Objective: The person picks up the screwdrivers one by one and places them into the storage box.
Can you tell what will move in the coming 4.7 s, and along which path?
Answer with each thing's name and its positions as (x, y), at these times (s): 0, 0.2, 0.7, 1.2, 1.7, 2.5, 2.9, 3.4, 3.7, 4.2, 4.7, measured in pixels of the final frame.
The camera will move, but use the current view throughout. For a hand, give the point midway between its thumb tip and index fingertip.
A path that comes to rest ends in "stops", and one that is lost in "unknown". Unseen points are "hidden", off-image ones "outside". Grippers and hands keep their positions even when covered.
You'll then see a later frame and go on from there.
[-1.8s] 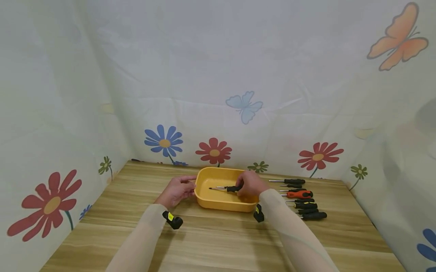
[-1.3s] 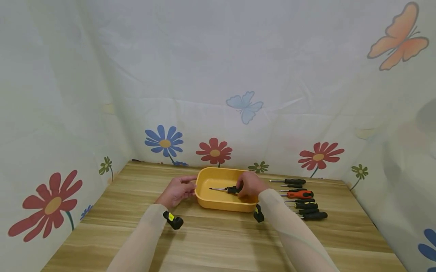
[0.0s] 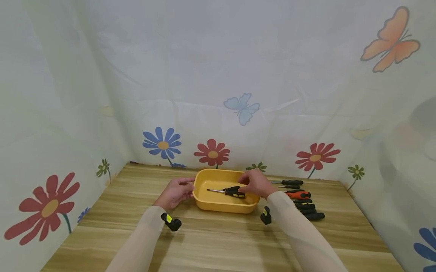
right hand: (234, 185) (237, 184) (248, 181) (259, 182) (270, 184) (284, 192) (293, 195) (304, 202) (308, 205) (311, 209) (308, 212)

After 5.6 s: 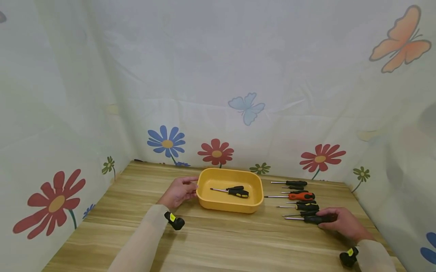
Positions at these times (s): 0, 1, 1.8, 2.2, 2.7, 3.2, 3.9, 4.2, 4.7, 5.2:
large black-handled screwdriver: (309, 219) (306, 211) (298, 197) (293, 195) (282, 192) (272, 191) (259, 190) (254, 189) (247, 188) (241, 190)
right hand: (309, 218) (307, 210) (299, 198) (294, 195) (284, 193) (274, 192) (260, 190) (256, 189) (249, 188) (243, 188)

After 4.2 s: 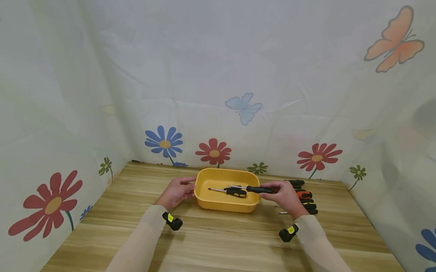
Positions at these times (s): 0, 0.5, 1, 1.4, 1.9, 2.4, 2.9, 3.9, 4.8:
large black-handled screwdriver: (252, 189) (245, 188) (239, 189) (235, 189) (232, 190) (231, 189) (230, 191) (228, 194) (228, 196)
right hand: (254, 189) (247, 188) (241, 188) (237, 189) (233, 188) (231, 189) (230, 192) (229, 196) (229, 195)

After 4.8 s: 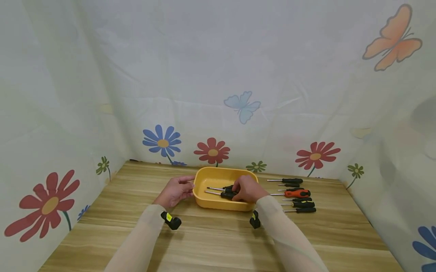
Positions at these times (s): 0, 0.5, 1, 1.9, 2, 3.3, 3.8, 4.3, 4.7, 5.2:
right hand: (228, 195) (229, 192) (232, 185) (242, 183) (244, 183) (273, 194) (283, 199) (294, 202) (300, 204) (301, 205)

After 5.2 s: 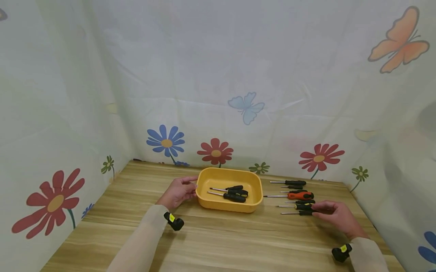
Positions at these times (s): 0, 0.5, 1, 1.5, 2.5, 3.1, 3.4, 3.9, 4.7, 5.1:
slim black-handled screwdriver: (302, 213) (302, 213) (302, 213) (302, 212) (299, 211) (297, 202) (291, 199) (280, 191) (264, 185) (257, 183)
right hand: (304, 207) (305, 207) (304, 210) (303, 214) (301, 212) (298, 203) (293, 198) (282, 190) (265, 183) (257, 182)

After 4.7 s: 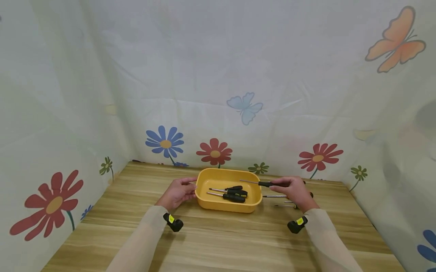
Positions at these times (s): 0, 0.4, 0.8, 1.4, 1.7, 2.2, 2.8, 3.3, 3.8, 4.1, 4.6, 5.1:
slim black-handled screwdriver: (262, 184) (254, 182) (248, 180) (241, 179) (238, 180) (236, 183) (235, 183) stops
right hand: (264, 183) (256, 182) (250, 179) (243, 178) (239, 179) (238, 179) (236, 181) (235, 182) (236, 183) (236, 183) (237, 183) (236, 180)

